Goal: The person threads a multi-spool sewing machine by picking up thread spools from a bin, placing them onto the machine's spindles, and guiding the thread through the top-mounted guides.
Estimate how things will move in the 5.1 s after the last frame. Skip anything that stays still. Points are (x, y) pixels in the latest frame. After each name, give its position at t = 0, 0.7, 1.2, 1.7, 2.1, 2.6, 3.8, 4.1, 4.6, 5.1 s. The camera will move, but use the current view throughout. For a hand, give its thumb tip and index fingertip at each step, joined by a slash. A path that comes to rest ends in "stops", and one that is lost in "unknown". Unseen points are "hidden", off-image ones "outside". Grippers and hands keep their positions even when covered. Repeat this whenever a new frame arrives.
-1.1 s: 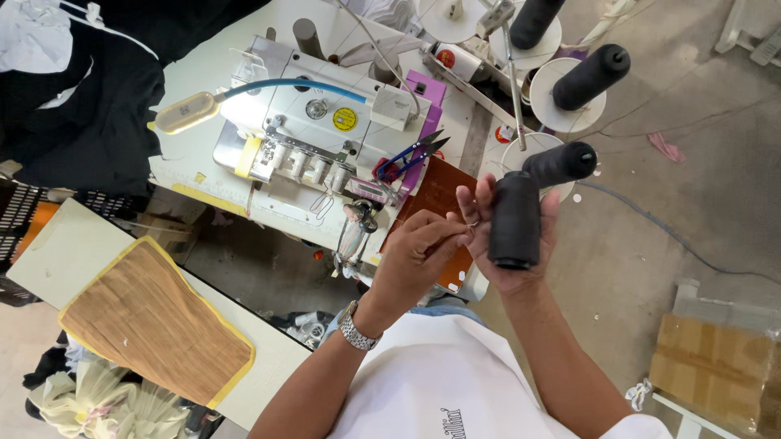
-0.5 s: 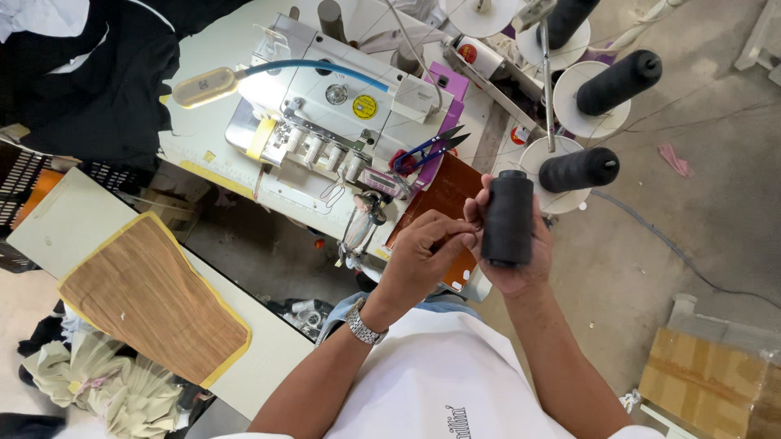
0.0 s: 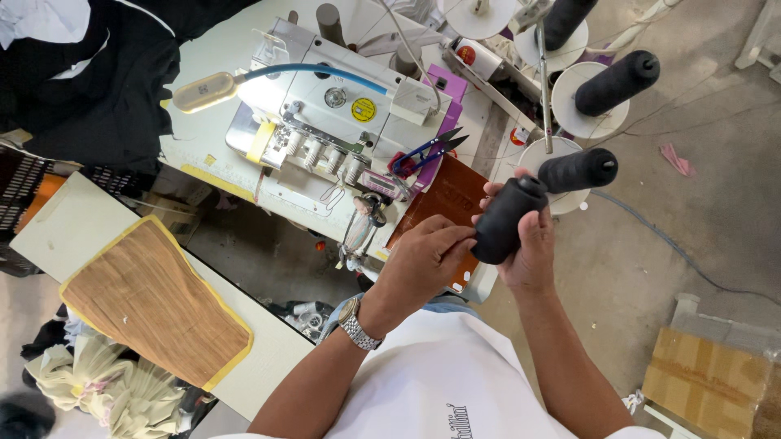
black thread cone: (508, 219) (501, 237) (478, 198) (549, 14) outside outside stops
left hand: (467, 244)/(475, 232) (455, 219)/(456, 219) (447, 236)/(454, 234) (495, 211)/(493, 220) (474, 158)/(479, 164) (470, 139)/(474, 146) (461, 201)/(464, 200) (453, 204)/(456, 202) (517, 233)/(526, 209) (500, 162)/(500, 175)
right hand: (534, 214)/(520, 170) (541, 213)/(490, 187) (458, 210)/(477, 170) (505, 28)/outside outside outside (526, 141)/(530, 138) (537, 152)/(525, 141) (542, 148)/(531, 149) (531, 154)/(523, 148)

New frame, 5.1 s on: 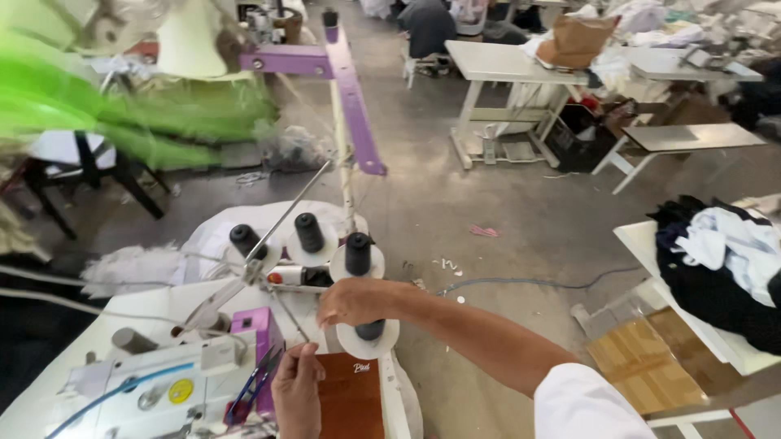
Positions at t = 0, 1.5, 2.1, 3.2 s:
left hand: (311, 346)/(319, 354) (308, 296)/(304, 287) (361, 416)/(354, 392) outside
right hand: (324, 328)/(318, 327) (332, 274)/(327, 269) (319, 273)/(318, 271) (313, 413)/(311, 395)

